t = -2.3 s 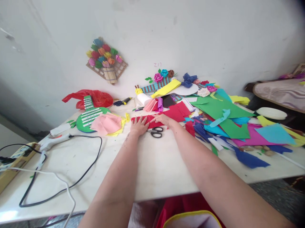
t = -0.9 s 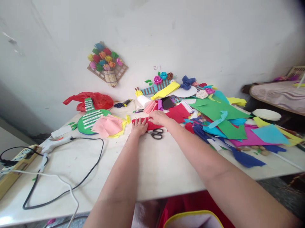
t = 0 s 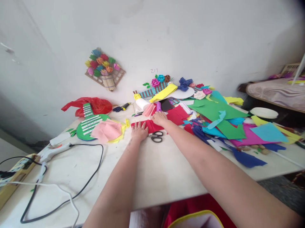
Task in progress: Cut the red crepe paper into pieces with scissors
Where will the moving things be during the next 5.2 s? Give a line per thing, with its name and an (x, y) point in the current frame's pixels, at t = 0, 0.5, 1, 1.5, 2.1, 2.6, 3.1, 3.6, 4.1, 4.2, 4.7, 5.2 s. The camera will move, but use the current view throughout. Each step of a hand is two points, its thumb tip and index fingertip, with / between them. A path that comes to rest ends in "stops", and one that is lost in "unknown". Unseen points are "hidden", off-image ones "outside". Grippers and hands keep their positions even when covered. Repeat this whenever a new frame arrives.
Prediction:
right hand: (151, 117)/(153, 117) (145, 120)/(148, 119) (146, 120)/(148, 121) (144, 117)/(146, 117) (153, 114)/(154, 115) (149, 112)/(151, 111) (154, 109)/(154, 110) (155, 121)/(156, 116) (156, 120)/(156, 115) (153, 119)/(153, 114) (151, 117)/(150, 113) (156, 115)/(156, 116)

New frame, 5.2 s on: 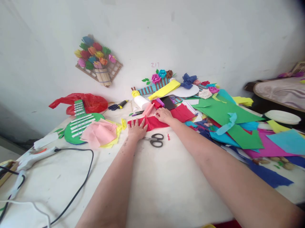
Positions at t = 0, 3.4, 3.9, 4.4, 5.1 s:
black-handled scissors: (153, 140) (166, 130) (158, 119) stops
right hand: (156, 116)/(156, 115) (171, 132)/(162, 133) (153, 119)/(151, 117) (156, 119)/(155, 119) (155, 120)/(155, 119)

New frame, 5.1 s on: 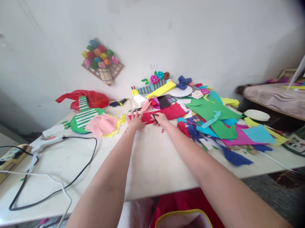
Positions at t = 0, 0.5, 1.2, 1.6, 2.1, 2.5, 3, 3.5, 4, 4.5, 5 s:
black-handled scissors: (153, 117) (153, 116) (156, 120) (156, 120) (153, 118) (151, 119) (149, 121) stops
left hand: (147, 122)/(142, 113) (147, 121)/(143, 114) (139, 117)/(135, 114) (135, 119)/(128, 120) (135, 119)/(127, 121) (135, 120)/(125, 121) (135, 120)/(125, 122) (135, 121)/(129, 122) (133, 121)/(126, 116) (131, 120)/(130, 119) (141, 117)/(137, 116)
right hand: (151, 115)/(151, 115) (151, 116)/(151, 115) (149, 117)/(154, 121) (150, 119)/(152, 120) (151, 120)/(152, 120) (151, 121)/(151, 121) (151, 126)/(150, 124) stops

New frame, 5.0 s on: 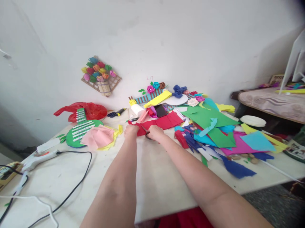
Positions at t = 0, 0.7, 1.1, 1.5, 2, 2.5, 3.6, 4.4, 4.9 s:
black-handled scissors: (146, 132) (146, 133) (147, 132) (148, 131) (152, 130) (154, 130) (156, 133) stops
left hand: (139, 128)/(134, 127) (141, 129)/(138, 128) (142, 129)/(139, 129) (142, 129)/(138, 129) (142, 125)/(139, 125) (142, 124)/(139, 124) (142, 121)/(140, 121) (145, 121)/(142, 121) (145, 120)/(143, 120)
right hand: (147, 136)/(149, 133) (147, 136)/(148, 133) (147, 135)/(148, 132) (149, 135)/(150, 135) (146, 130)/(151, 133) (149, 128)/(152, 132) (148, 128)/(153, 137) (150, 127)/(153, 136) (153, 127)/(155, 135)

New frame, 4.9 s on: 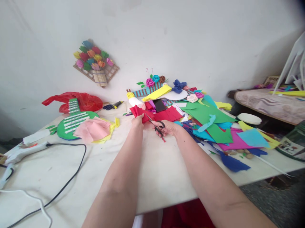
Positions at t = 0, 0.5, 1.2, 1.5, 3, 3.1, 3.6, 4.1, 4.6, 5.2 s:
right hand: (152, 120)/(154, 129) (151, 119)/(153, 127) (151, 120)/(154, 127) (150, 121)/(154, 127) (149, 120)/(151, 128) (149, 120)/(151, 128) (148, 123)/(152, 128) (149, 119)/(152, 127) (148, 119)/(152, 127) (146, 121)/(151, 127)

